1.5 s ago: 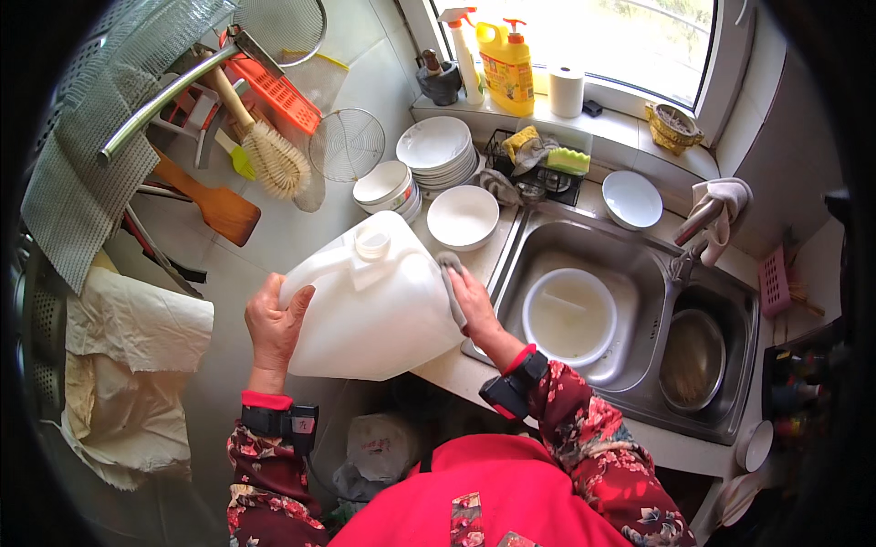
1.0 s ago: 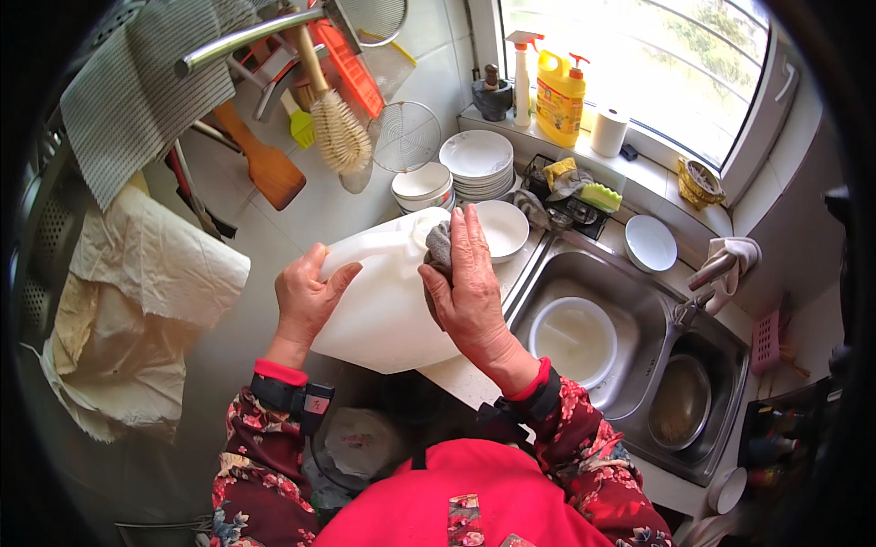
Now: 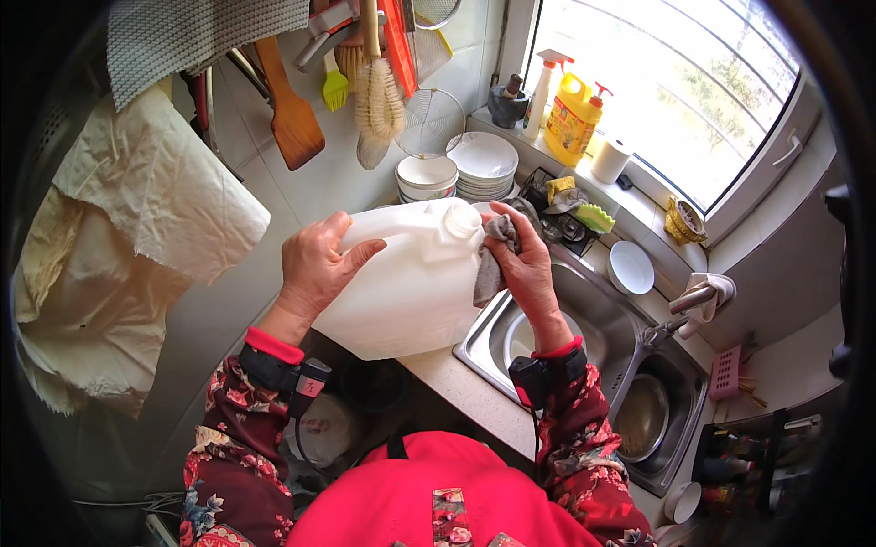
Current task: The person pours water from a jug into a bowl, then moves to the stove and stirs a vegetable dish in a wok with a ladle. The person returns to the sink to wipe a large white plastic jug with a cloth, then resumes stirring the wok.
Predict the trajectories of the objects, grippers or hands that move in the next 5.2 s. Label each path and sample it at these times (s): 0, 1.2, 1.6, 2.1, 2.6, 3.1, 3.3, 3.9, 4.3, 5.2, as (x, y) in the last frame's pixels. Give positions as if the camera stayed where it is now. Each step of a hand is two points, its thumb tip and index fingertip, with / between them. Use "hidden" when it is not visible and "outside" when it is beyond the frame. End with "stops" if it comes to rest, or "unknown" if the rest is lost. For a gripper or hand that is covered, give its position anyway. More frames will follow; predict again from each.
large white plastic jug: (402, 283) (391, 291) (373, 311) (417, 268) (430, 262) stops
grey wiping cloth: (494, 253) (447, 224) (382, 280) (373, 212) (373, 215) (373, 214) (354, 303) (374, 212) (386, 211) (369, 269)
left hand: (388, 243)/(342, 241) (372, 225)/(357, 230) (371, 225)/(363, 229) (370, 246)/(357, 225) (364, 248)/(359, 223) (374, 246)/(368, 224) (372, 241)/(364, 228) (362, 244)/(354, 221) (370, 252)/(361, 222) (368, 249)/(362, 220)
right hand: (485, 237)/(491, 204) (439, 242)/(464, 231) (381, 316)/(394, 270) (351, 278)/(359, 249) (359, 288)/(367, 248) (353, 284)/(366, 283) (355, 321)/(349, 263) (355, 292)/(361, 251) (363, 280)/(373, 232) (352, 265)/(353, 235)

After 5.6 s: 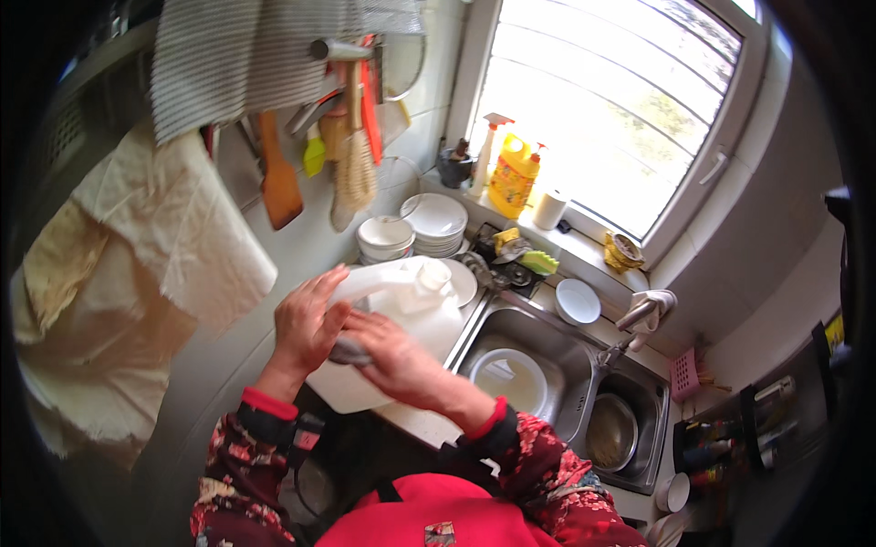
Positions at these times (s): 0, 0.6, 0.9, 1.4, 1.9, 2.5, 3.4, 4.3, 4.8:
large white plastic jug: (401, 319) (366, 351) (366, 351) (366, 351) (366, 351) (360, 340) (346, 339) stops
grey wiping cloth: (348, 351) (416, 288) (338, 331) (362, 341) (299, 392) (296, 344) (282, 368) (292, 376) (302, 371)
left hand: (351, 303)/(343, 275) (362, 322)/(338, 281) (362, 349)/(362, 321) (308, 350)/(296, 335) (339, 387)/(343, 354) (318, 329)/(307, 319) (322, 347)/(300, 309) (328, 354)/(298, 324) (319, 376)/(322, 360)
right hand: (357, 365)/(343, 331) (445, 265)/(425, 255) (351, 342)/(336, 314) (407, 283)/(380, 289) (311, 419)/(279, 348) (357, 292)/(363, 269) (353, 296)/(360, 272) stops

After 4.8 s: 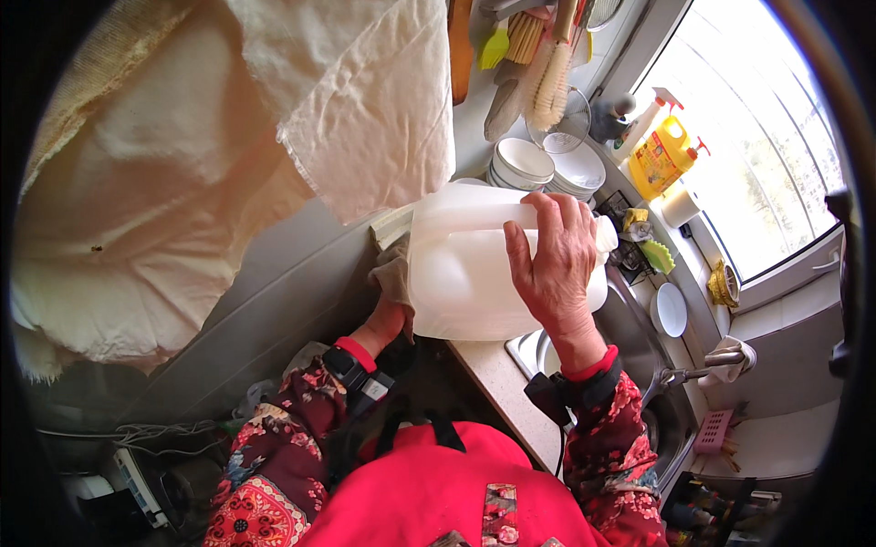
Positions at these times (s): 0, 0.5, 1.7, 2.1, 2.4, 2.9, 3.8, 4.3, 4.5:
large white plastic jug: (479, 267) (510, 271) (523, 283) (491, 268) (514, 269) (608, 273) (722, 322) (722, 322) (706, 299)
grey wiping cloth: (393, 273) (399, 254) (393, 261) (418, 256) (442, 268) (473, 257) (542, 299) (581, 257) (565, 249)
left hand: (412, 286)/(417, 269) (424, 244)/(437, 218) (410, 257)/(406, 235) (450, 277)/(449, 256) (477, 292)/(475, 270) (487, 265)/(482, 221) (559, 373)/(580, 321) (570, 263)/(555, 201) (568, 268)/(545, 213)
right hand: (510, 224)/(531, 200) (517, 226)/(537, 203) (496, 195)/(533, 191) (500, 186)/(539, 190) (505, 191)/(539, 188) (562, 242)/(580, 210) (572, 322)/(546, 314) (576, 293)/(575, 261) (547, 277)/(559, 241)

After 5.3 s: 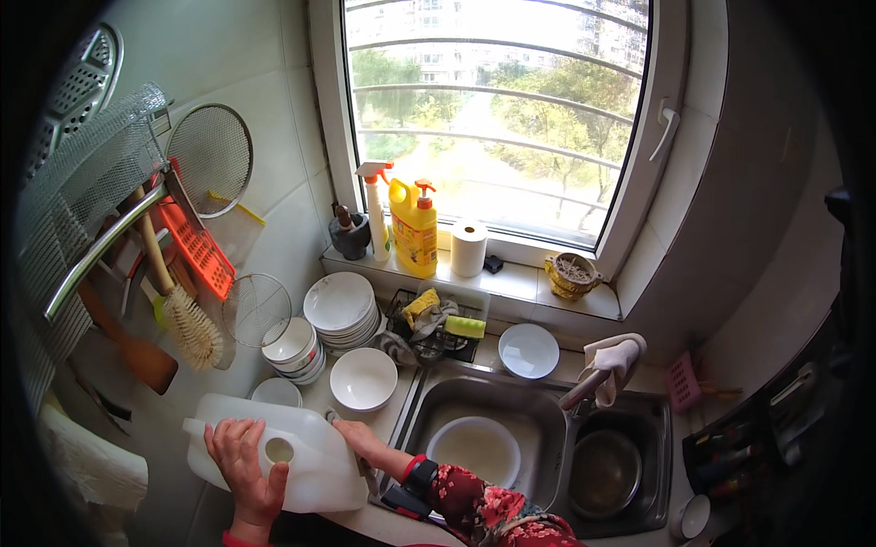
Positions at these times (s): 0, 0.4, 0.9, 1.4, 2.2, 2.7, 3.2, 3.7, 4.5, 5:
large white plastic jug: (290, 455) (289, 489) (266, 507) (269, 519) outside outside outside outside outside (312, 541)
grey wiping cloth: (359, 455) (278, 397) (360, 428) (272, 413) (274, 425) (315, 467) (266, 435) (287, 423) (298, 430) (351, 467)
left hand: (289, 465)/(257, 427) (286, 465)/(254, 426) (290, 456)/(262, 417) (286, 458)/(250, 410) (284, 462)/(250, 410) (273, 463)/(250, 410) (267, 470)/(238, 403) (278, 457)/(269, 415) (277, 446)/(272, 416) (273, 448)/(268, 416)
right hand: (330, 419)/(325, 433) (301, 404)/(292, 413) (353, 429)/(349, 434) (285, 427)/(291, 428) (279, 439)/(277, 416) (311, 452)/(324, 454) (284, 467)/(279, 458) (306, 442)/(302, 420) (309, 462)/(307, 437) (346, 487)/(349, 474)

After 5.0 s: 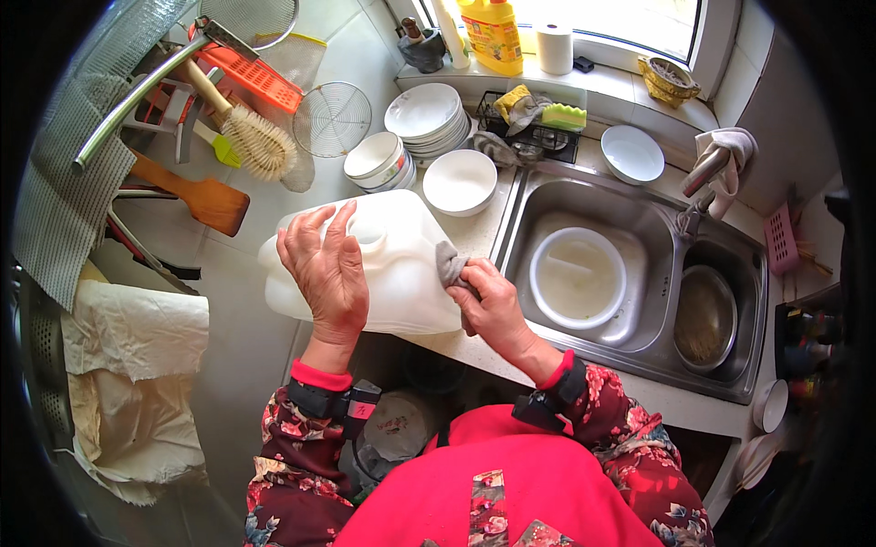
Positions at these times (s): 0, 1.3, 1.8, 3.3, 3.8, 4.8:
large white plastic jug: (381, 269) (403, 260) (395, 270) (367, 281) (363, 305) (372, 285)
grey wiping cloth: (452, 265) (451, 237) (452, 234) (417, 217) (417, 265) (447, 264)
left hand: (358, 236)/(353, 205) (350, 240)/(349, 204) (393, 244)/(362, 207) (304, 278)/(263, 283) (286, 311)/(294, 289) (305, 298)/(318, 272)
right hand: (446, 292)/(449, 273) (450, 257)/(452, 242) (457, 233)/(446, 238) (418, 216)/(407, 236) (427, 278)/(419, 278) (449, 284)/(440, 262)

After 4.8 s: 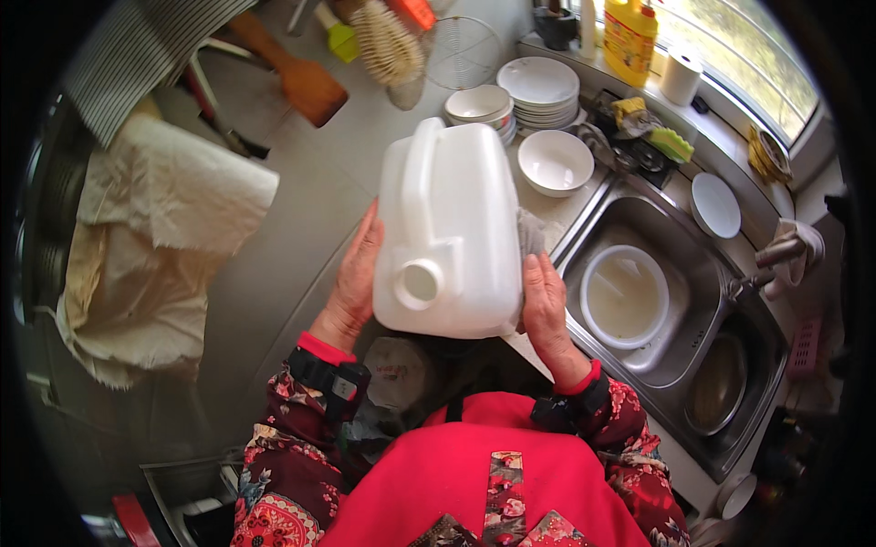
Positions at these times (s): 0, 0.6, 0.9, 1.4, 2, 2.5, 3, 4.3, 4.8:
grey wiping cloth: (530, 237) (525, 216) (523, 219) (525, 222) (530, 227) (530, 227) (525, 205) (523, 194) (469, 135)
left hand: (376, 218)/(393, 198) (386, 213)/(399, 200) (404, 189)/(403, 181) (404, 170)/(387, 171) (408, 177)/(393, 189) (403, 175)/(390, 179) (392, 275)/(377, 230) (375, 268)/(379, 196) (414, 254)/(398, 199)
right hand: (527, 256)/(521, 232) (527, 242)/(519, 210) (522, 246)/(514, 216) (523, 249)/(513, 218) (527, 258)/(519, 224) (528, 259)/(519, 227) (522, 228)/(513, 201) (517, 220)/(508, 205) (442, 178)/(452, 179)

